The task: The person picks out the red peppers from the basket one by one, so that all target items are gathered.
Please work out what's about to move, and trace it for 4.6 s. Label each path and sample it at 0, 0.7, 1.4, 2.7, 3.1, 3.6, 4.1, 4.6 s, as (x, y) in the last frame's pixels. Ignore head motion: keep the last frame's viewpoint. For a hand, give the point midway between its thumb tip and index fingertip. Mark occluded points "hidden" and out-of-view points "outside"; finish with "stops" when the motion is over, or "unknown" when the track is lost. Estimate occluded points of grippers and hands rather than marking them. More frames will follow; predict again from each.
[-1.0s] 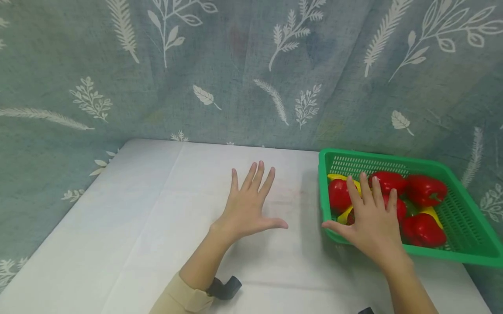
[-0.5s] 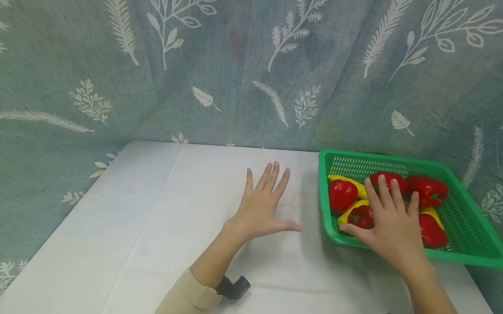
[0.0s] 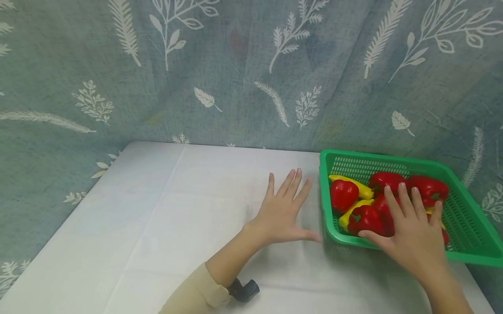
green plastic basket: (400, 207) (400, 207) (400, 207) (401, 205) (401, 205) (394, 205) (386, 204) (379, 204)

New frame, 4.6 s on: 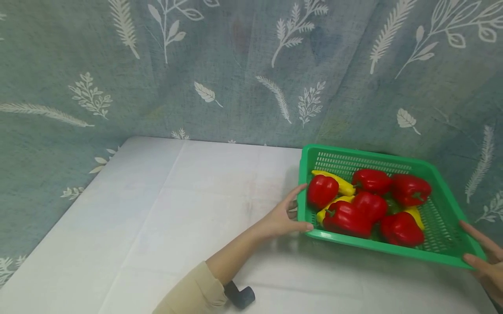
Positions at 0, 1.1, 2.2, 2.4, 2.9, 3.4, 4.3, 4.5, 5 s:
green plastic basket: (384, 204) (362, 201) (341, 198) (337, 198) (327, 195) (318, 194) stops
left hand: (300, 203) (280, 202) (257, 202) (253, 202) (245, 202) (236, 201) (235, 198) (235, 193) (254, 187)
right hand: (448, 234) (426, 229) (398, 224) (395, 223) (386, 220) (376, 217) (372, 215) stops

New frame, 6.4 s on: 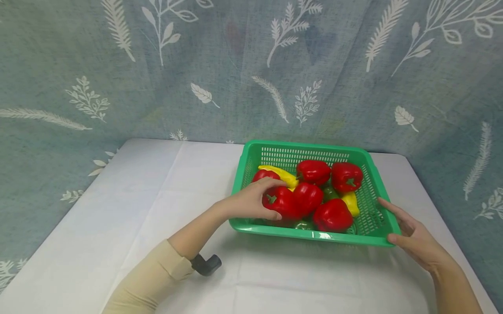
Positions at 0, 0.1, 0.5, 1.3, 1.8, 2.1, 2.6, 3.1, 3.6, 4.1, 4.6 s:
red bell pepper: (281, 202) (280, 200) (271, 180) (230, 157) (200, 154) (201, 161) (210, 171) (215, 166) (216, 157) (218, 156) (225, 159)
left hand: (274, 200) (274, 194) (260, 173) (224, 154) (194, 147) (193, 153) (204, 159) (203, 159) (203, 160) (210, 154) (215, 156)

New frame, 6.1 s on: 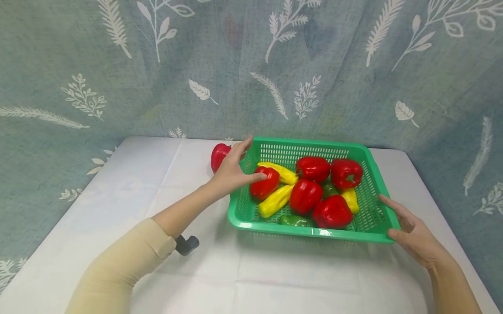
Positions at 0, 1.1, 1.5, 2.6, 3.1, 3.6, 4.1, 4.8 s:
red bell pepper: (264, 183) (267, 182) (270, 183) (275, 182) (276, 179) (280, 188) (284, 185) (283, 166)
left hand: (251, 155) (267, 177) (265, 185) (266, 182) (267, 181) (271, 187) (274, 184) (273, 163)

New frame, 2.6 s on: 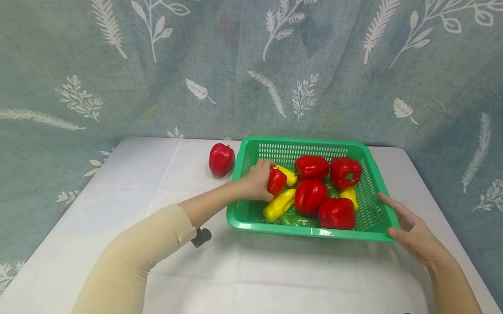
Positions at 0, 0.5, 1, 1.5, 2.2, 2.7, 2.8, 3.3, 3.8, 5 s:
red bell pepper: (273, 181) (275, 179) (278, 189) (283, 185) (282, 166) (269, 152) (265, 147) (239, 134) (216, 130) (193, 153)
left hand: (265, 182) (266, 181) (269, 187) (273, 183) (272, 162) (256, 148) (252, 143) (226, 129) (202, 127) (181, 149)

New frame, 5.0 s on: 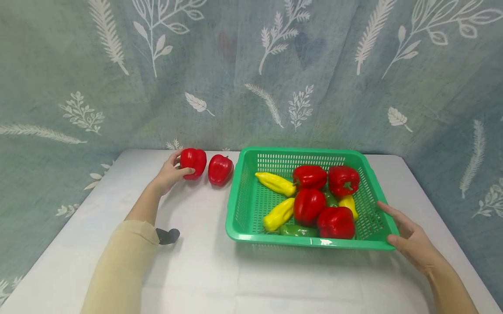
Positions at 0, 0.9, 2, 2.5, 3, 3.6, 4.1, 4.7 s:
red bell pepper: (193, 163) (195, 164) (202, 166) stops
left hand: (180, 159) (180, 163) (182, 164) (180, 158) (190, 152) (216, 139) (242, 135) (282, 153)

